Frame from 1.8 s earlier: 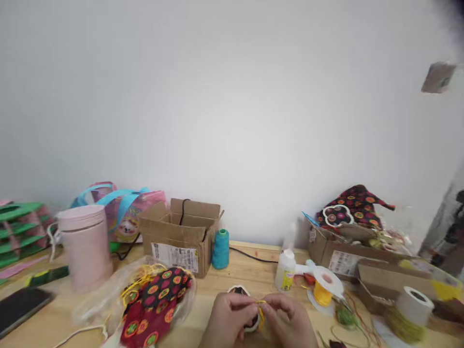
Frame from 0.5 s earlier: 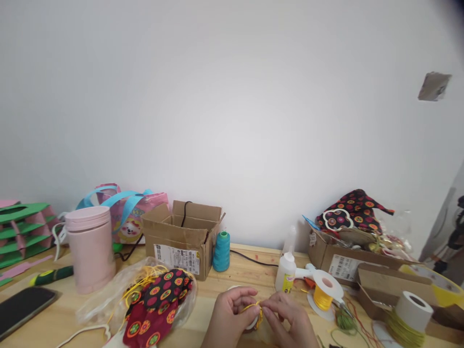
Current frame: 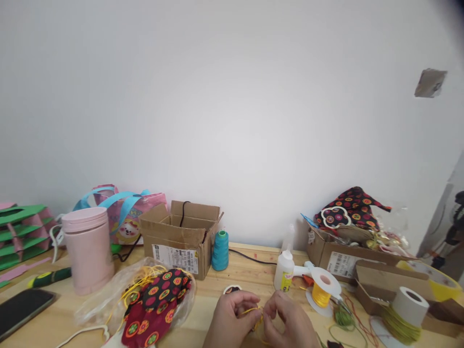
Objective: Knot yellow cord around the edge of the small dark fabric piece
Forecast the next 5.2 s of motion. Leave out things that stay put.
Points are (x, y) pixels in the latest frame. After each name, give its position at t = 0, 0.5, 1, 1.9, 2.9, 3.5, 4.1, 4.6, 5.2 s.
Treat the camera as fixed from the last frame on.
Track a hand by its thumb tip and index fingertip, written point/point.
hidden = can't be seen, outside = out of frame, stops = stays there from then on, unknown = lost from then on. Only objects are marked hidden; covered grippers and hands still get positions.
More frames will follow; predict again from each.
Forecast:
yellow cord: (260, 313) (252, 302) (253, 305) (257, 302) (257, 304) (263, 307) (263, 306) (266, 311) (262, 313)
left hand: (262, 310)/(260, 299) (254, 297)/(252, 296) (255, 299)/(252, 293) (258, 299)/(260, 304) (261, 304)/(260, 308) (261, 303)/(266, 313) (263, 306)/(267, 301) (269, 313)/(272, 312) (267, 308)/(271, 317)
right hand: (269, 313)/(266, 321) (292, 337)/(297, 343) (285, 299)/(285, 299) (258, 302)/(251, 312) (272, 291)/(267, 297) (276, 288)/(271, 293) (277, 287)/(274, 295) (278, 288)/(276, 297) (265, 300)/(264, 316)

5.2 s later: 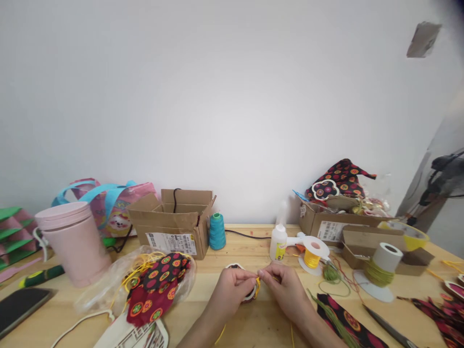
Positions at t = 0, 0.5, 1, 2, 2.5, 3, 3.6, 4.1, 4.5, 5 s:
left hand: (262, 276)/(266, 283) (262, 276)/(263, 287) (260, 275)/(261, 286) (255, 272)/(257, 279) (258, 279)/(261, 285) (258, 274)/(262, 286) (253, 275)/(258, 279) (258, 278)/(255, 269) (255, 278)/(252, 269) (254, 275)/(251, 268)
right hand: (260, 269)/(260, 283) (262, 269)/(263, 283) (262, 267)/(263, 282) (270, 265)/(266, 271) (255, 281)/(250, 270) (261, 279)/(256, 281) (260, 279)/(255, 283) (259, 276)/(252, 284) (267, 271)/(267, 278) (273, 287)/(272, 280)

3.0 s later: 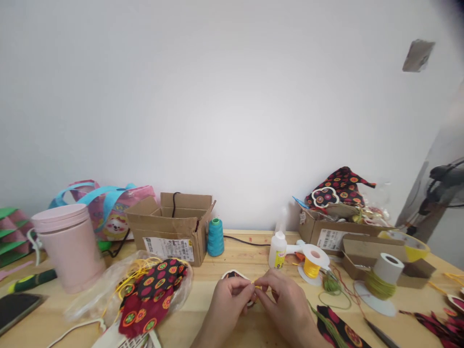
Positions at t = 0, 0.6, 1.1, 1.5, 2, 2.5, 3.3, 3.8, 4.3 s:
left hand: (257, 282)/(261, 296) (252, 284)/(257, 288) (257, 287)/(254, 278) (254, 287)/(251, 277) (253, 284)/(250, 277) (253, 287)/(255, 284) (260, 291)/(260, 296) stops
right hand: (260, 289)/(255, 290) (259, 288)/(254, 292) (258, 285)/(251, 293) (266, 280)/(266, 288) (272, 296)/(271, 289) (260, 288)/(255, 295) (257, 291)/(257, 297) (266, 280)/(265, 288) (275, 268)/(273, 275)

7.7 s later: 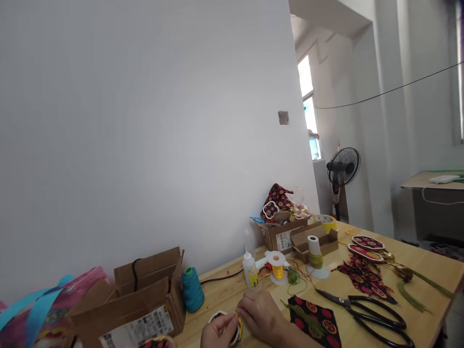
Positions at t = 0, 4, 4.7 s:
right hand: (240, 307)/(240, 312) (243, 316)/(235, 318) (247, 316)/(237, 319)

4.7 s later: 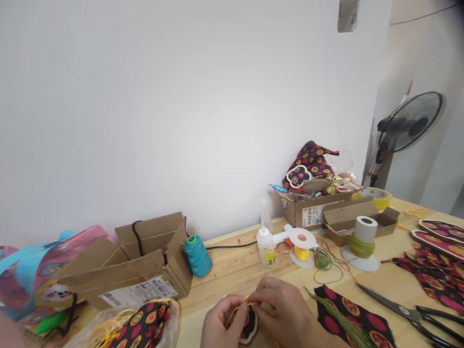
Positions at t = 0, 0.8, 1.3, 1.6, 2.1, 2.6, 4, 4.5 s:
yellow cord: (247, 301) (246, 305) (252, 305) (253, 305) (255, 308) (257, 311) (246, 320) (248, 307)
left hand: (251, 302)/(252, 308) (248, 298)/(240, 285) (253, 302)/(248, 291) (252, 302)/(249, 291) (249, 306)/(252, 306) (263, 314)/(263, 316) (251, 304)/(257, 310) (246, 309)/(249, 294)
right hand: (258, 305)/(245, 306) (251, 310)/(244, 305) (256, 308)/(255, 314) (255, 302)/(258, 310) (263, 274)/(268, 281) (270, 265)/(266, 264) (245, 341)/(245, 317) (255, 304)/(248, 315)

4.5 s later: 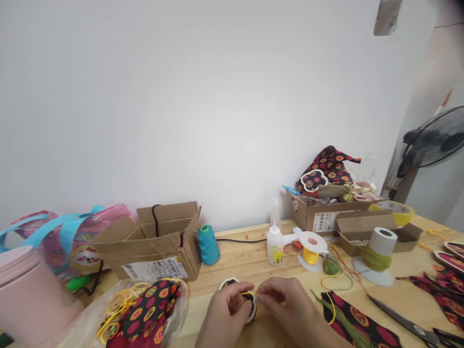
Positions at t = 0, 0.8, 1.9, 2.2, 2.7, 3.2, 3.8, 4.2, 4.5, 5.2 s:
left hand: (252, 298)/(256, 286) (258, 287)/(258, 310) (265, 296)/(264, 294) (263, 297)/(259, 297) (263, 293)/(260, 294) (261, 293)/(260, 297) (262, 294)/(260, 293) (264, 296)/(261, 299) (264, 297)/(261, 298) (258, 293)/(260, 296)
right hand: (262, 296)/(255, 304) (262, 291)/(259, 300) (265, 281)/(264, 293) (265, 284)/(264, 295) (266, 279)/(266, 291) (265, 284)/(264, 294) (266, 278)/(267, 290) (266, 282)/(265, 294) stops

